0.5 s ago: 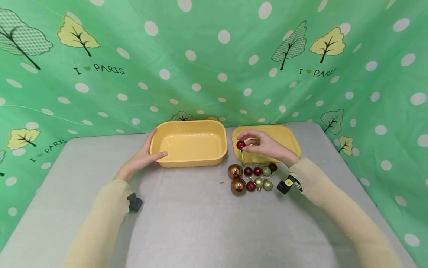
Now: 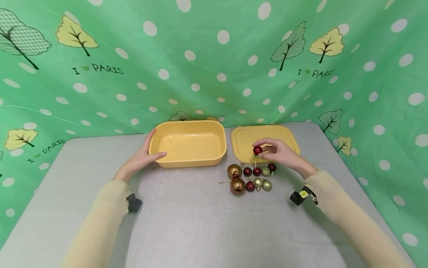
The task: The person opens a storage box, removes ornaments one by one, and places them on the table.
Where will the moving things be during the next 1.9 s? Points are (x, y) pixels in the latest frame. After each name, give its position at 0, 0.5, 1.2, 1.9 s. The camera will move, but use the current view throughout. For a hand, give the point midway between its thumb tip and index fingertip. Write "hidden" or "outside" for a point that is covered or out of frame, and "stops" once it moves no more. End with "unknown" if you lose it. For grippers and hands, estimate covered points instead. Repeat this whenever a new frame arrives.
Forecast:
small shiny red ball ornament: (257, 150) (274, 162) (280, 178) (279, 186)
right hand: (255, 152) (271, 164) (279, 182) (278, 188)

